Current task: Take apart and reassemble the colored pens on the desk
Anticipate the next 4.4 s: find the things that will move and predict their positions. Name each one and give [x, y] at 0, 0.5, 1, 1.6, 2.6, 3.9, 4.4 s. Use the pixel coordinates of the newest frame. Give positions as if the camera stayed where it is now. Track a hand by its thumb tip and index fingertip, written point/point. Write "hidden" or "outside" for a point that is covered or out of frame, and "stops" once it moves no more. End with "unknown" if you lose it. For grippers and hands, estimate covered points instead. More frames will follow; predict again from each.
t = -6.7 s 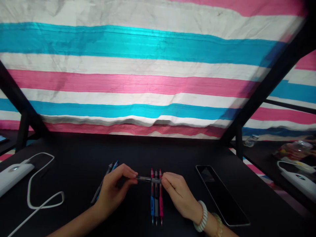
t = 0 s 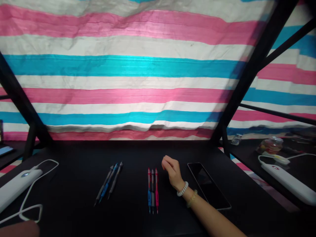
pink pen with blue grip: [149, 190] [149, 190] [149, 190] [146, 175] [144, 178] [142, 172] [145, 170]
right hand: [164, 160]/[167, 172] [163, 160]/[167, 172] [163, 159]/[167, 171] [156, 166]/[157, 177] [152, 176]/[154, 184] [152, 167]/[152, 178] [154, 164]/[155, 173]

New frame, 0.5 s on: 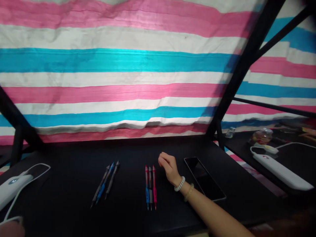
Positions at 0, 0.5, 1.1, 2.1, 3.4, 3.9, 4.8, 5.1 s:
pink pen with blue grip: [147, 188] [147, 188] [143, 173] [141, 175] [138, 169] [141, 167] [140, 163] [139, 164]
right hand: [159, 157]/[164, 168] [159, 156]/[164, 167] [152, 163]/[154, 173] [149, 173]/[151, 180] [148, 164]/[149, 175] [150, 161]/[151, 169] [152, 156]/[152, 166] [152, 157]/[151, 165]

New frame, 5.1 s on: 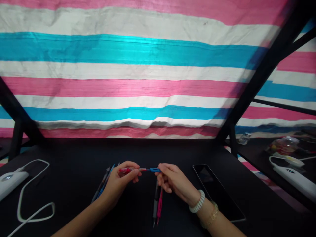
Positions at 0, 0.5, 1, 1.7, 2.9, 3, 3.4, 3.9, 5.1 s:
pink pen with blue grip: [143, 170] [143, 166] [145, 162] [147, 164] [142, 177] stops
left hand: [139, 169]/[139, 168] [135, 165]/[135, 163] [133, 161]/[132, 161] [132, 165]/[128, 168] [140, 179]/[133, 180] [140, 180]/[133, 180] [139, 179]/[133, 179] [140, 179]/[133, 179] [137, 177]/[131, 180]
right hand: [158, 163]/[156, 172] [158, 168]/[157, 168] [164, 166]/[163, 165] [167, 169]/[167, 167] [154, 175]/[153, 179] [155, 176]/[153, 180] [156, 178]/[153, 181] [153, 179]/[152, 182] [151, 181]/[151, 182]

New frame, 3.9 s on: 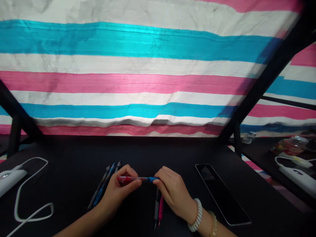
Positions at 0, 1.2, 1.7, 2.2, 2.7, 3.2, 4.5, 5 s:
pink pen with blue grip: [143, 178] [143, 179] [143, 186] [142, 181] [143, 185] [140, 181] [129, 186] [120, 174]
left hand: [140, 179]/[134, 180] [138, 177]/[131, 180] [140, 184]/[134, 184] [139, 180]/[132, 182] [140, 183]/[133, 184] [137, 176]/[136, 175] [133, 167]/[128, 156] [126, 156]/[121, 144]
right hand: [154, 180]/[153, 183] [152, 182]/[152, 183] [152, 179]/[159, 199] [151, 184]/[151, 186] [151, 186]/[159, 198] [149, 185]/[148, 197] [155, 175]/[149, 179] [157, 172]/[151, 176]

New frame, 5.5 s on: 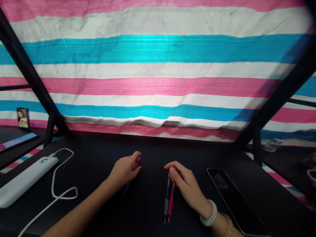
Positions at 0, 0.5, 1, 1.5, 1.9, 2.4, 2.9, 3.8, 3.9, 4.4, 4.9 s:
pink pen with blue grip: [132, 172] [138, 165] stops
clear pen with grey grip: [167, 197] [167, 197] [162, 200] [157, 177] [155, 179] [154, 178] [156, 185] [156, 177] stops
left hand: [139, 166]/[141, 156] [153, 183]/[163, 179] [161, 194]/[164, 197] [151, 179]/[154, 178] [151, 180]/[148, 187] [150, 179]/[148, 184] [151, 187]/[151, 189] [152, 178]/[153, 176] [151, 179]/[153, 177] [151, 178]/[152, 175] [151, 178]/[153, 174]
right hand: [170, 167]/[165, 169] [178, 159]/[174, 163] [176, 160]/[172, 164] [164, 179]/[163, 186] [169, 180]/[165, 187] [165, 179]/[165, 186] [166, 187]/[163, 191] [162, 174]/[160, 185] [162, 175]/[160, 186] [162, 175]/[161, 180] [161, 175]/[165, 180]

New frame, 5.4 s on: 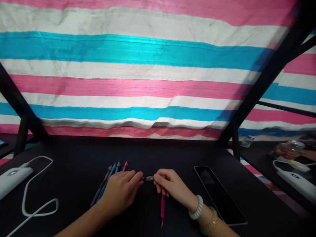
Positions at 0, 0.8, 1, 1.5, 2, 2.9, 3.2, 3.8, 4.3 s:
clear pen with grey grip: [145, 178] [147, 175] [146, 175] [145, 170] [143, 168] [149, 162] [144, 163] [146, 171] [146, 176]
left hand: [141, 181]/[143, 176] [137, 175]/[140, 175] [136, 174]/[141, 172] [136, 170]/[130, 161] [134, 166]/[129, 160] [133, 164]/[127, 161] [134, 167]/[128, 165] [140, 174]/[135, 171] [142, 179]/[143, 176]
right hand: [152, 176]/[154, 182] [153, 177]/[154, 176] [153, 175]/[153, 176] [159, 170]/[159, 170] [160, 170]/[160, 169] [160, 176]/[159, 170] [160, 170]/[161, 167] [157, 171]/[157, 168] [155, 175]/[154, 177]

